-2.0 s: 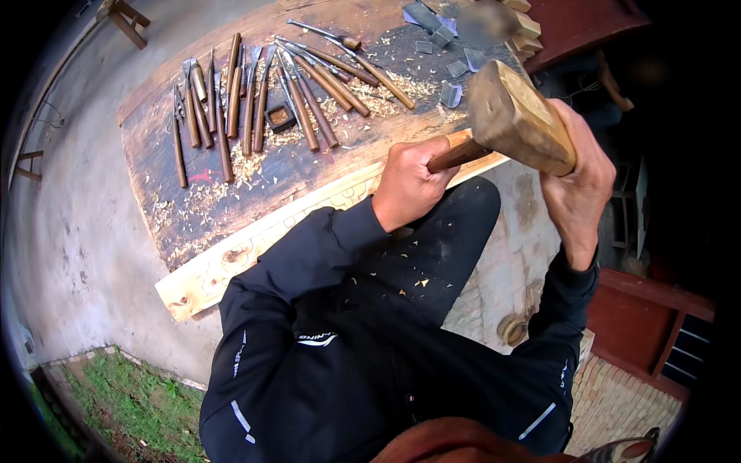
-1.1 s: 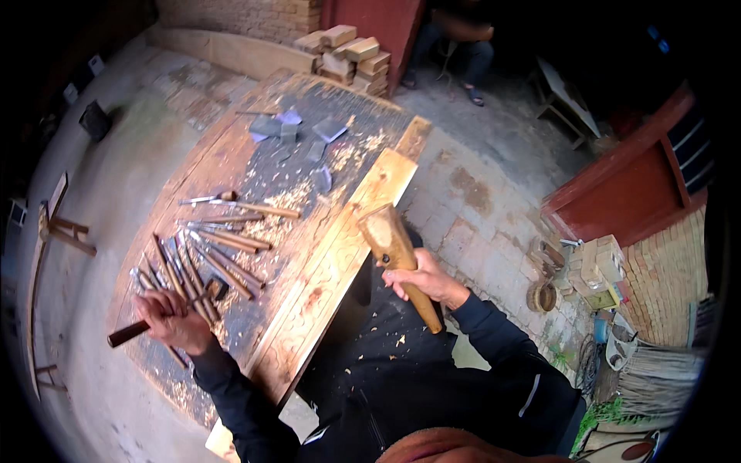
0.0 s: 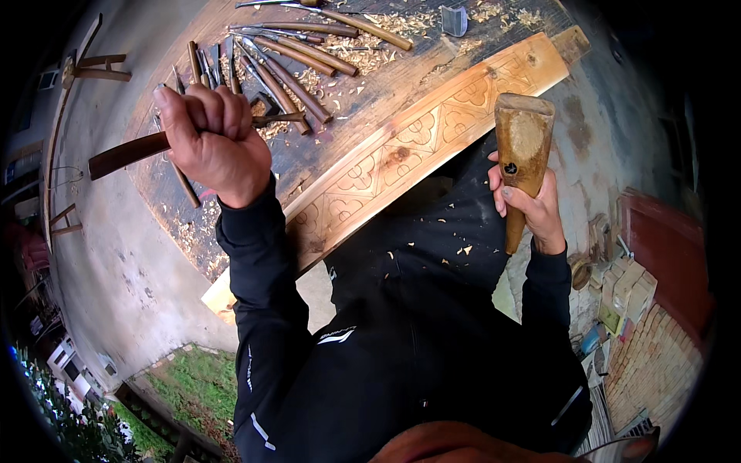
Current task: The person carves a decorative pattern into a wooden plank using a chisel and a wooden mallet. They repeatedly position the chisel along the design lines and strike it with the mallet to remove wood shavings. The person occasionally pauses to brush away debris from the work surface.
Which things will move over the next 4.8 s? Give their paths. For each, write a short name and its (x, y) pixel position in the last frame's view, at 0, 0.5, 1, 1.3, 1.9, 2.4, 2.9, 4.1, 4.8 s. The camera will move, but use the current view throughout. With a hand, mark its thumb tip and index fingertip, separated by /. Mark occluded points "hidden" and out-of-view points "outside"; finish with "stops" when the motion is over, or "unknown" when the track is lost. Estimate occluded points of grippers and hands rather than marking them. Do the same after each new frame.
chisel with dark wooden handle: (174, 139) (263, 119) (270, 118) (273, 118) (312, 135) (350, 138) (356, 147) (356, 157) (309, 165)
wooden mallet: (522, 156) (523, 156) (520, 157) (517, 157) (511, 156) (670, 87) (440, 104) (353, 166) (438, 115)
left hand: (164, 91)/(202, 130) (271, 73)/(297, 120) unknown
right hand: (503, 188)/(495, 158) (501, 188)/(495, 157) (501, 188)/(493, 155) (499, 187)/(493, 164) (494, 187)/(492, 175) unknown

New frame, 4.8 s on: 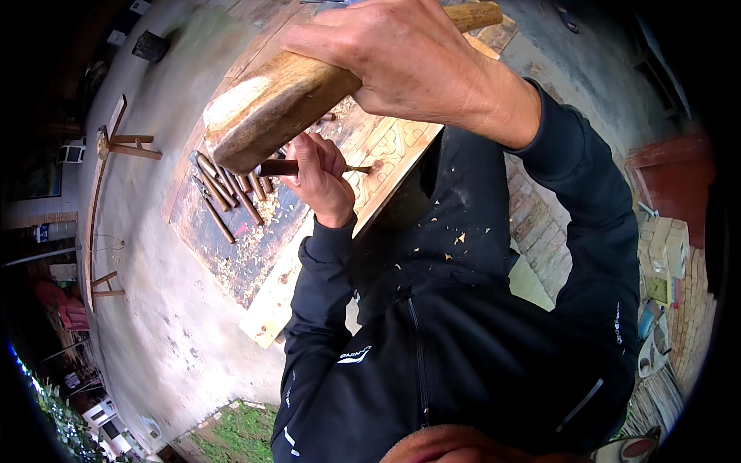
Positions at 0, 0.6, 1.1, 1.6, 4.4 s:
chisel with dark wooden handle: (294, 168) (326, 120) (324, 115) (306, 159) (274, 193)
wooden mallet: (303, 95) (408, 37) (299, 69) (336, 77) (492, 120)
left hand: (299, 128)/(318, 163) (349, 91)/(351, 128) (344, 90)/(347, 126) (313, 121)/(331, 151) (253, 165)/(282, 191)
right hand: (350, 56)/(310, 36) outside (335, 27)/(301, 0) outside (475, 132)/(470, 126)

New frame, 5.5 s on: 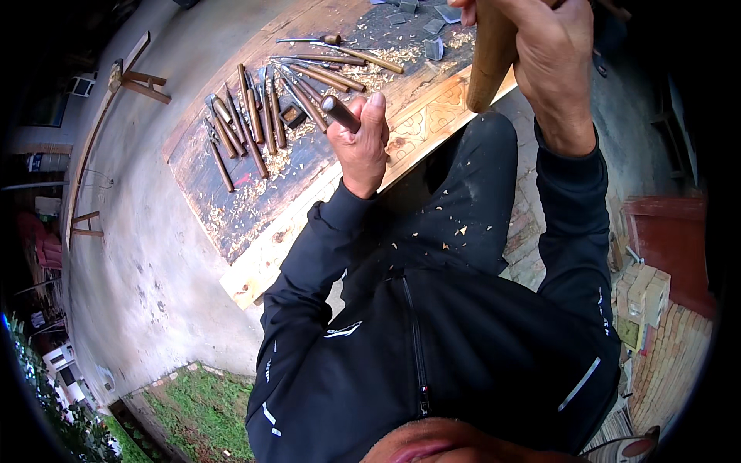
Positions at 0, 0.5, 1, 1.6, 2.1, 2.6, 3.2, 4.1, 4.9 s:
chisel with dark wooden handle: (348, 120) (341, 126) (372, 106) (368, 93) (390, 82) (343, 127) (349, 124) (334, 128) (362, 155)
wooden mallet: (496, 41) (384, 64) (392, 62) (465, 25) (530, 27) (387, 46) (360, 71) (384, 77) (393, 114)
left hand: (375, 96)/(374, 124) (369, 99)/(367, 130) (401, 81)/(390, 114) (399, 81)/(388, 115) (418, 75)/(402, 108) (365, 100)/(363, 139) (377, 102)/(376, 137) (356, 98)/(359, 133) (376, 118)/(384, 135)
right hand: outside (430, 48)/outside (448, 30)/outside (437, 32)/outside outside (407, 63)/(395, 14) (385, 47)/(345, 15) (403, 98)/(401, 41) (422, 98)/(392, 63)

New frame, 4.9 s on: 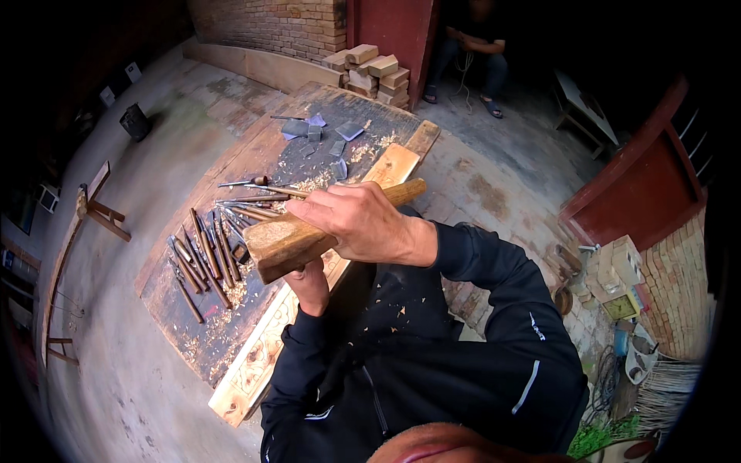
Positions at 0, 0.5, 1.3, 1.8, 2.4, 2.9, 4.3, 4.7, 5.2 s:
chisel with dark wooden handle: (301, 271) (281, 275) (349, 257) (387, 289) (383, 281) (358, 281) (296, 328) (195, 280) (187, 265)
wooden mallet: (307, 234) (334, 196) (366, 227) (468, 186) (465, 192) (462, 212) (423, 228) stops
left hand: (305, 239)/(314, 252) (295, 252)/(301, 280) (356, 239)/(348, 256) (403, 266)/(382, 284) (393, 255)/(375, 277) (366, 251)/(352, 279) (303, 304)/(290, 325) (164, 263)/(190, 283) (168, 245)/(191, 264)
right hand: (324, 216)/(297, 199) (336, 225)/(337, 179) (377, 223)/(366, 187) (426, 194)/(441, 161) (422, 207)/(438, 168) (418, 210)/(432, 169) (412, 240)/(407, 231) stops

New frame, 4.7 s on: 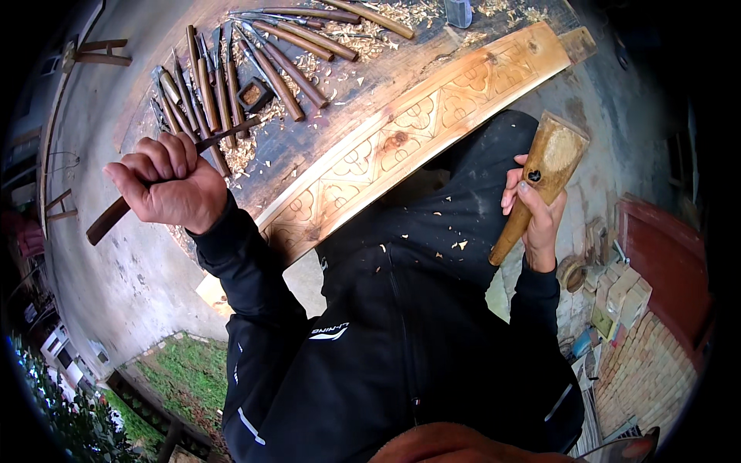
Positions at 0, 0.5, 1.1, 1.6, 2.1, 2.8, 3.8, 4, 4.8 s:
chisel with dark wooden handle: (160, 179) (150, 147) (158, 109) (444, 123) (495, 173) (481, 158) (477, 136) (475, 135) (447, 89)
wooden mallet: (544, 174) (545, 170) (547, 170) (549, 170) (564, 152) (566, 144) (540, 205) (541, 205) (551, 164)
left hand: (104, 170)/(152, 185) (115, 124)/(158, 141) (128, 90)/(165, 91) (507, 175)/(451, 135) (548, 222)/(525, 169) (546, 194)/(507, 149) (549, 161)/(505, 126) (547, 161)/(503, 126) (511, 89)/(459, 71)

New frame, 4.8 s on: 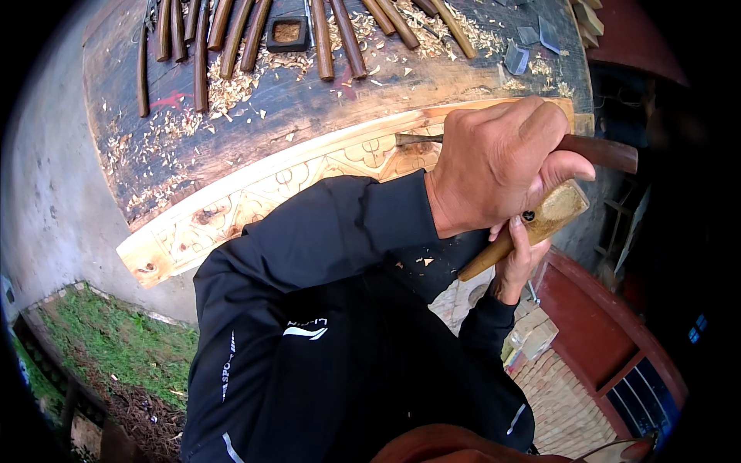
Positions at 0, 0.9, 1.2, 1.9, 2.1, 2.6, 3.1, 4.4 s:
chisel with dark wooden handle: (533, 145) (477, 66) (469, 59) (470, 64) (463, 89) (474, 101) hidden (346, 90)
wooden mallet: (537, 220) (571, 41) (591, 26) hidden hidden (656, 301) (654, 269) (531, 201)
left hand: (585, 180)/(550, 138) (524, 74)/(474, 93) (506, 54)/(469, 76) (509, 66)/(464, 91) (507, 92)/(461, 111) (517, 119)/(466, 142) (467, 119)/(435, 106) (426, 105)/(386, 140)

